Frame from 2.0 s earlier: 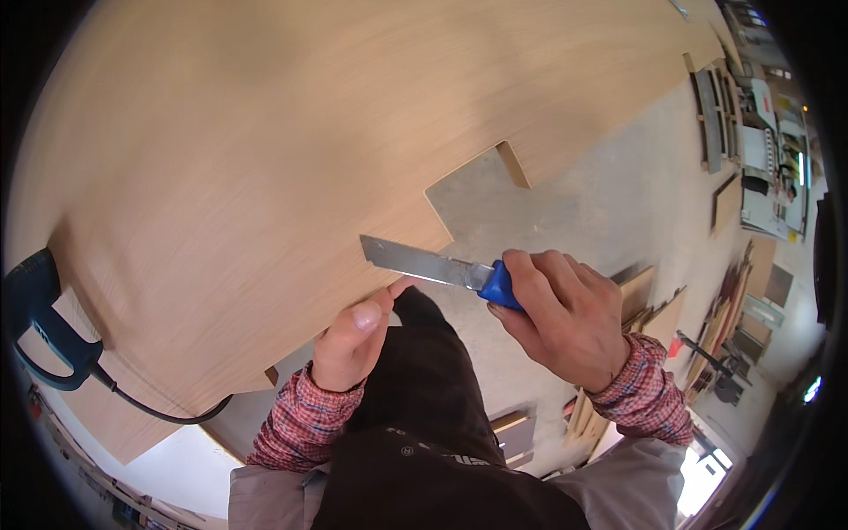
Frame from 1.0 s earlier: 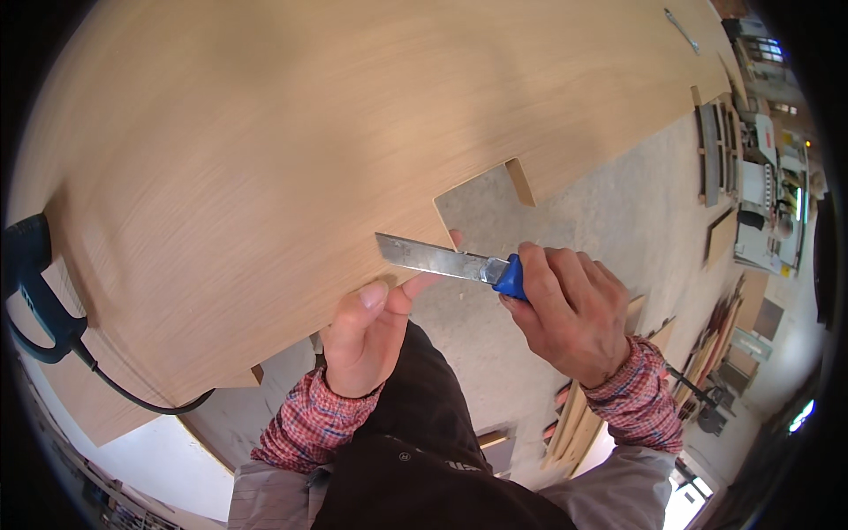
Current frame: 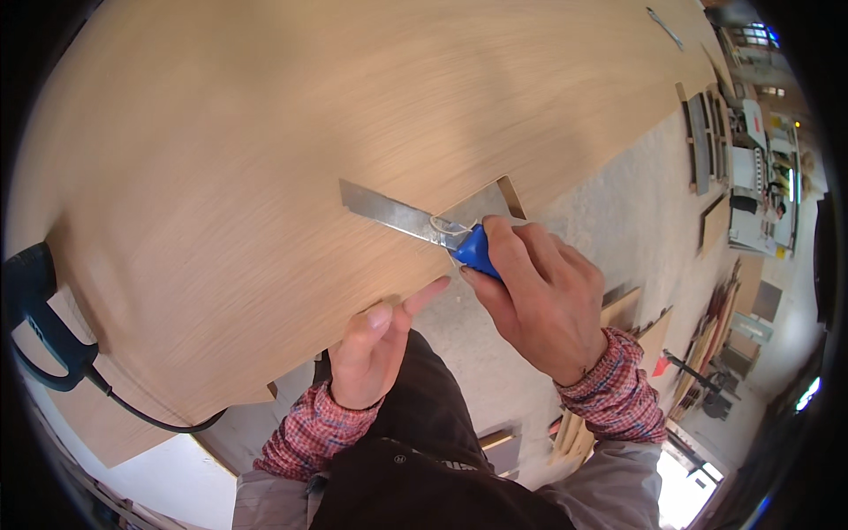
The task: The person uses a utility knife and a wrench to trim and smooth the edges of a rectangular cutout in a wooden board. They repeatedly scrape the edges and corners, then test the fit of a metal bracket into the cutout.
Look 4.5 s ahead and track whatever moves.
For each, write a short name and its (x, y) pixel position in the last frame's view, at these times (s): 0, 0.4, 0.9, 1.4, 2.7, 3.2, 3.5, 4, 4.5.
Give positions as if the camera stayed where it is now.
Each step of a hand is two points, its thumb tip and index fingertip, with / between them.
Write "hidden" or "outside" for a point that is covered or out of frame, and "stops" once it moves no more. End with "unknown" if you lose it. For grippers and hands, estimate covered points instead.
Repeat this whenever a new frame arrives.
blue utility knife: (464, 245) (467, 273) (463, 271) (459, 255) (454, 241) (456, 259) (466, 242) (438, 268) (452, 257)
left hand: (382, 307)/(397, 244) (359, 338)/(332, 227) (375, 222)/(371, 94) (387, 200)/(373, 54) (408, 157)/(410, 22) (421, 164)/(433, 28) (444, 145)/(459, 16) (418, 168)/(433, 29) (438, 155)/(459, 20)
right hand: (477, 275)/(492, 228) (478, 305)/(494, 258) (468, 305)/(491, 256) (464, 294)/(491, 245) (454, 291)/(485, 244) (459, 306)/(487, 256) (454, 295)/(492, 248) (429, 318)/(466, 269) (439, 304)/(478, 258)

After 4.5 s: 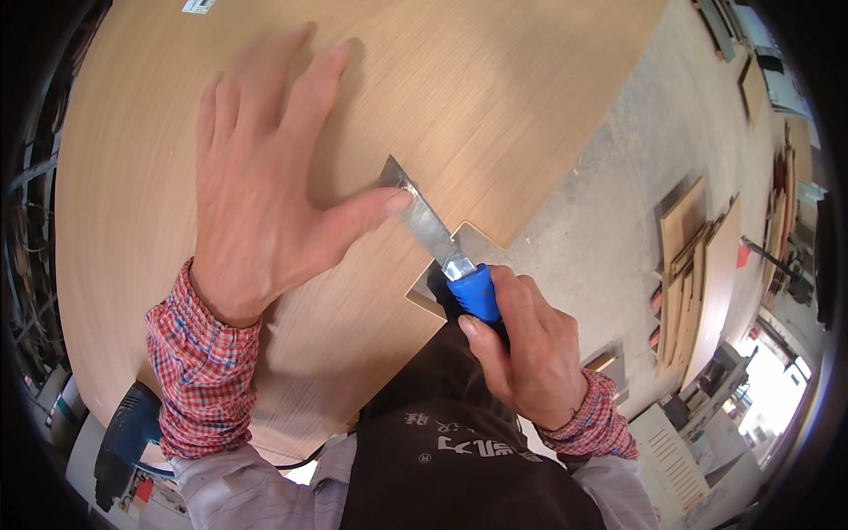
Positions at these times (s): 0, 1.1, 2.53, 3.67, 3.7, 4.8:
blue utility knife: (464, 276) (464, 270) (476, 258) (466, 260) (469, 266) (478, 278)
left hand: (402, 200)/(340, 44) (421, 179)/(395, 18) (433, 159)/(413, 9) (412, 148)/(398, 15) (412, 148)/(397, 16) unknown
right hand: (464, 322)/(488, 271) (460, 319)/(490, 271) (473, 306)/(497, 268) (456, 299)/(454, 298) (456, 303)/(454, 302) (465, 308)/(464, 306)

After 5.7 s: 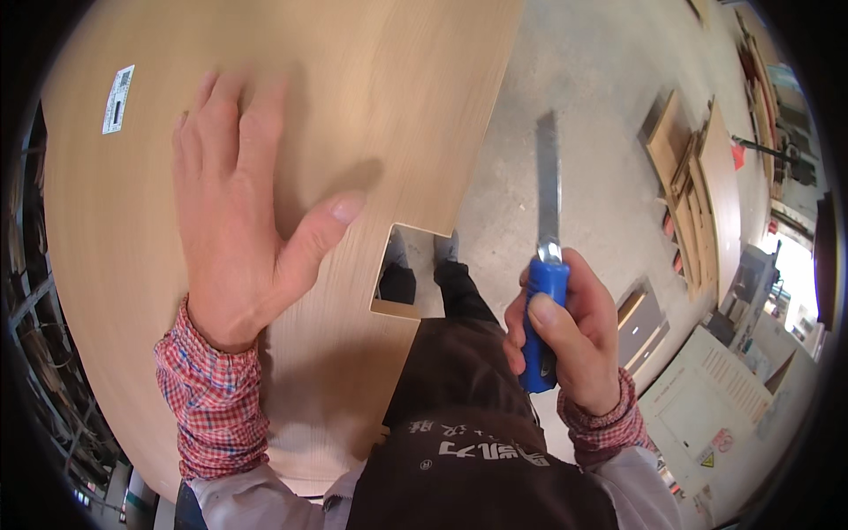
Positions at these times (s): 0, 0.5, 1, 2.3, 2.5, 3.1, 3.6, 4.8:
blue utility knife: (549, 260) (500, 293) (437, 302) (432, 298) (441, 291) (429, 299) (424, 295) (448, 297)
left hand: (349, 202)/(283, 73) (399, 223)/(349, 66) (367, 224)/(303, 86) (359, 212)/(304, 75) (365, 206)/(315, 67) (358, 205)/(308, 65) (359, 202)/(298, 65) (375, 199)/(334, 58)
right hand: (534, 301)/(520, 284) (491, 329)/(482, 307) (438, 338)/(441, 327) (434, 332)/(435, 325) (440, 329)/(439, 321) (428, 335)/(432, 328) (424, 328)/(427, 323) (447, 331)/(445, 324)

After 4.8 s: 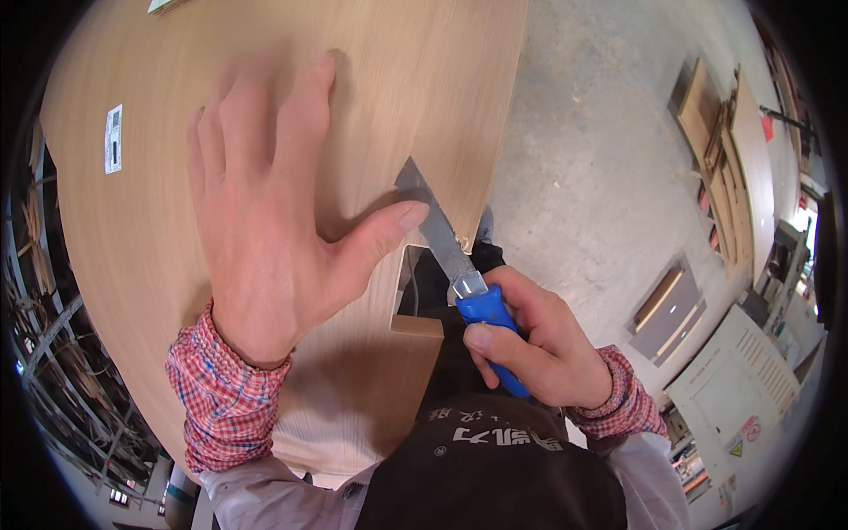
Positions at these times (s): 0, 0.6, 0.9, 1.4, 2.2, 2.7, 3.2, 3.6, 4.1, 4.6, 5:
blue utility knife: (474, 293) (609, 221) (510, 286) (433, 273) (482, 273) (457, 252) (453, 277) (422, 303) (605, 242) (657, 61) outside
left hand: (388, 198)/(319, 55) (436, 227)/(387, 88) (361, 243)/(280, 148) (346, 227)/(275, 144) (306, 205)/(262, 142) (298, 194)/(265, 119) (316, 202)/(240, 138) (331, 204)/(228, 131) (314, 206)/(237, 132) (537, 363)/(527, 324) (416, 323)/(331, 312)
right hand: (473, 330)/(473, 319) (586, 256)/(575, 228) (504, 298)/(507, 265) (417, 302)/(417, 266) (486, 282)/(466, 249) (469, 255)/(455, 226) (478, 264)/(452, 254) (441, 279)/(447, 273) (593, 238)/(589, 231) (637, 37)/(600, 23) outside

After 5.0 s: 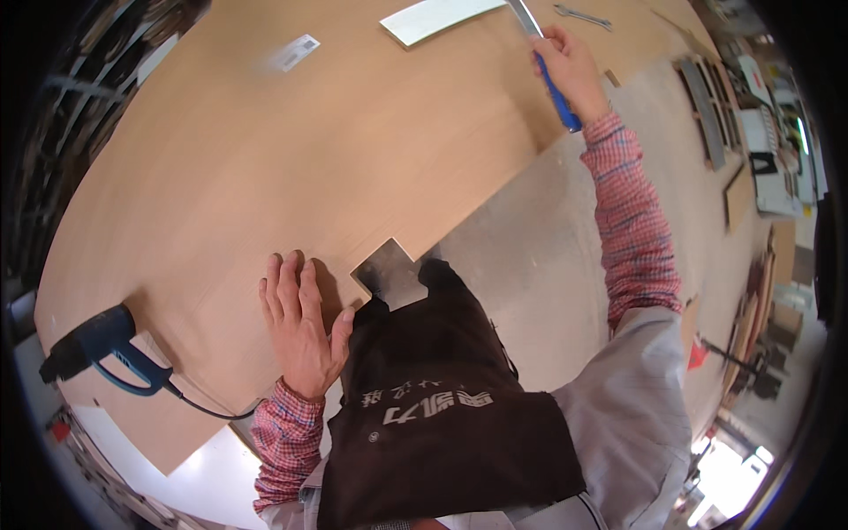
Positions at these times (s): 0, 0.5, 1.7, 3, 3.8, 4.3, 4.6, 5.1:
blue utility knife: (543, 56) (542, 3) stops
silver open-end wrench: (583, 17) hidden (606, 138) (354, 275) (359, 275) (355, 272) (347, 271) (364, 276)
left hand: (344, 301)/(307, 253) (388, 266)/(338, 224) (137, 361)/(113, 386) (306, 237)/(298, 182) (308, 238)/(290, 187) (304, 230)/(295, 179) (311, 231)/(292, 180) (313, 236)/(295, 184)
right hand: (530, 38)/(531, 42) (597, 5)/outside (602, 148)/(597, 139) (371, 275)/(382, 295) (376, 284)/(388, 299) (371, 274)/(387, 287) (364, 270)/(382, 288) (382, 285)/(394, 296)

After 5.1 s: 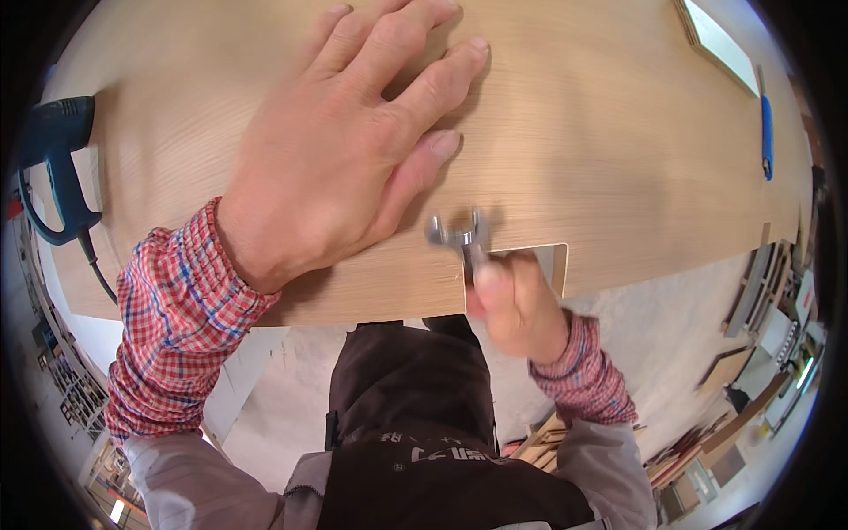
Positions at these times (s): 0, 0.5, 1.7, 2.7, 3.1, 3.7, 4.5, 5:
silver open-end wrench: (476, 258) (412, 397) (513, 268) (489, 274) (491, 280) (481, 278) (476, 272) (503, 252)
left hand: (441, 144)/(466, 51) (427, 124)/(473, 41) (519, 258)/(558, 120) (523, 51)/outside (521, 41)/outside (517, 33)/outside (527, 57)/outside (526, 53)/outside
right hand: (468, 274)/(464, 292) (426, 397)/(423, 388) (504, 272)/(456, 257) (478, 284)/(474, 317) (475, 289)/(480, 318) (473, 286)/(472, 310) (469, 288)/(471, 316) (492, 264)/(472, 274)

